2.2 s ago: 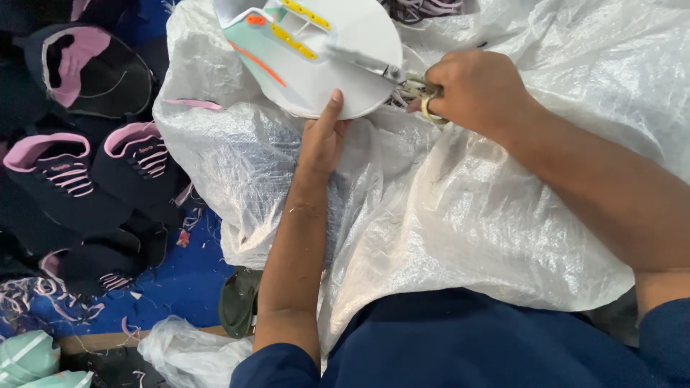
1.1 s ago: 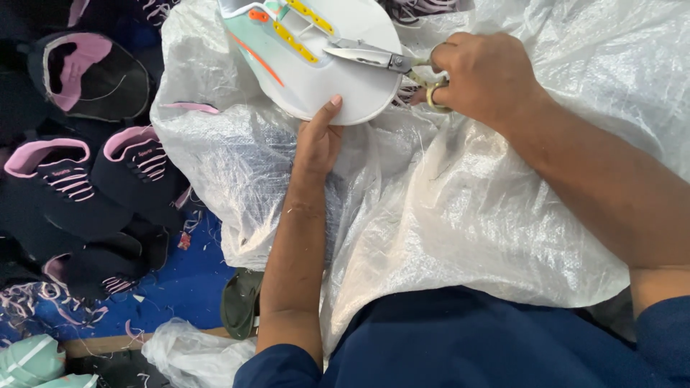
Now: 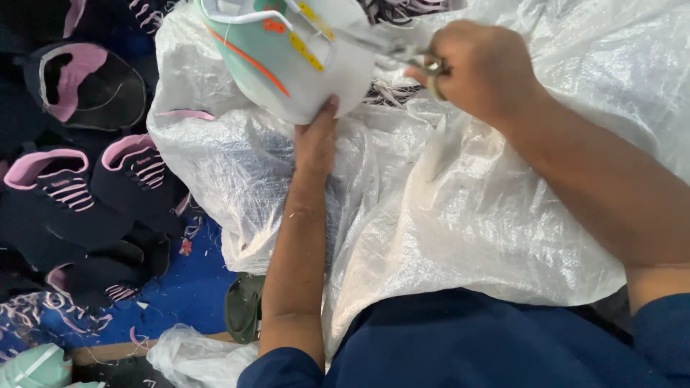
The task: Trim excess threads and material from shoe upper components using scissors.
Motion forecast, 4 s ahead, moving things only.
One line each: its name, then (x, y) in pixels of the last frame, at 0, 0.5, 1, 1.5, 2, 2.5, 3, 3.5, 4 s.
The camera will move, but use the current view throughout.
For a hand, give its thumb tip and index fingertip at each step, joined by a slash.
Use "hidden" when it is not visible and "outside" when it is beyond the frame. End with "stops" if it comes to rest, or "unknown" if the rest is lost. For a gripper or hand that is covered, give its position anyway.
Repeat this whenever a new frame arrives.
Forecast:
white and mint shoe upper with orange stripes: (289, 48) (290, 45) (293, 44) (333, 48) (372, 58) (370, 58) (369, 55) (354, 53) (423, 38)
metal scissors with yellowish handles: (408, 54) (429, 36) (414, 27) (443, 30) (391, 79) (387, 77) (388, 78) (452, 32) (501, 25)
left hand: (334, 100)/(325, 82) (321, 98)/(307, 76) (322, 100)/(306, 74) (340, 108)/(333, 79) (357, 116)/(363, 96) (362, 123)/(364, 97) (359, 120)/(359, 94) (340, 113)/(341, 85) (460, 332)/(499, 288)
right hand: (422, 83)/(451, 67) (423, 65)/(449, 55) (431, 65)/(453, 55) (426, 80)/(442, 59) (405, 105)/(418, 94) (405, 96)/(417, 77) (414, 90)/(419, 76) (427, 46)/(433, 49) (472, 0)/(485, 15)

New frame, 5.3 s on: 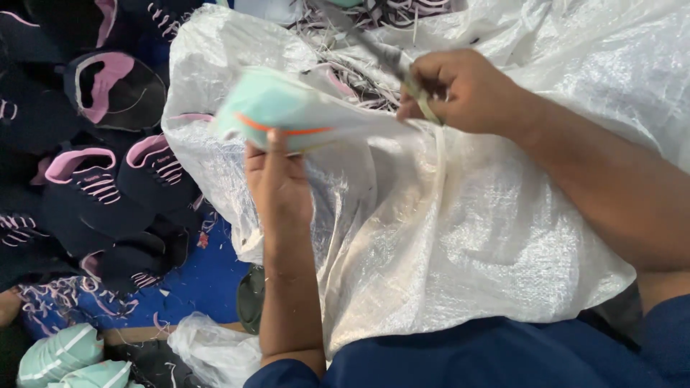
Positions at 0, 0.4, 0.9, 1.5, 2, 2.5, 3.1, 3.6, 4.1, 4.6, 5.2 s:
white and mint shoe upper with orange stripes: (302, 114) (256, 108) (238, 111) (275, 90) (284, 82) (247, 108) (268, 100) (283, 99) (260, 72) (270, 70) (286, 61)
metal scissors with yellowish handles: (401, 71) (381, 106) (397, 67) (380, 115) (384, 112) (397, 75) (386, 91) (384, 90) (415, 66) (394, 75) (399, 75)
left hand: (273, 132)/(269, 113) (269, 136)/(246, 118) (292, 174)/(288, 179) (285, 148)/(276, 114) (331, 151)/(320, 131) (300, 145)/(292, 126) (346, 149)/(341, 131) (349, 149)/(343, 132) (357, 145)/(347, 142) (370, 142)/(359, 138) (374, 149)/(363, 138)
right hand: (411, 125)/(413, 114) (408, 167)/(420, 115) (403, 109)/(439, 89) (403, 167)/(417, 116) (398, 167)/(419, 120) (400, 120)/(435, 99) (396, 135)/(423, 92) (394, 132)/(424, 91) (398, 133)/(433, 79) (395, 130)/(435, 85) (400, 140)/(440, 99)

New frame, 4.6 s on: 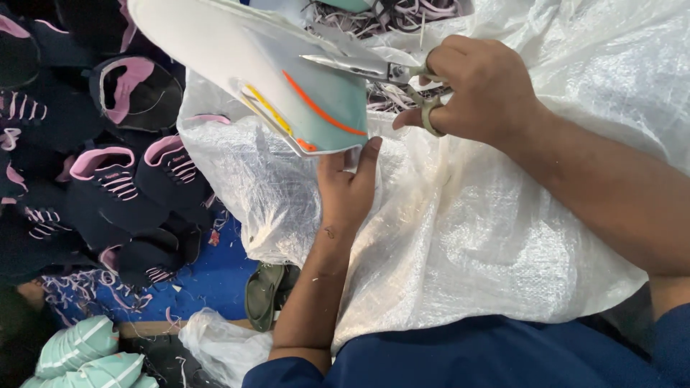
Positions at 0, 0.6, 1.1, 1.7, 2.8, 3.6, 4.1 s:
white and mint shoe upper with orange stripes: (275, 70) (290, 61) (399, 62) (413, 62) (433, 64) (423, 72) (374, 76)
metal scissors with yellowish handles: (398, 73) (402, 73) (466, 47) (479, 49) (496, 32) (497, 36) (457, 38)
left hand: (375, 140)/(364, 137) (379, 148)/(367, 137) (397, 150)/(392, 138) (312, 125)/(333, 132) (317, 128)/(350, 139) (349, 140)/(387, 132) (329, 134)/(352, 150)
right hand: (399, 129)/(439, 83) (403, 139)/(444, 97) (420, 82)/(409, 56) (429, 71)/(414, 44) (449, 37)/(443, 26) (443, 42)/(432, 33) (420, 59)/(430, 56)

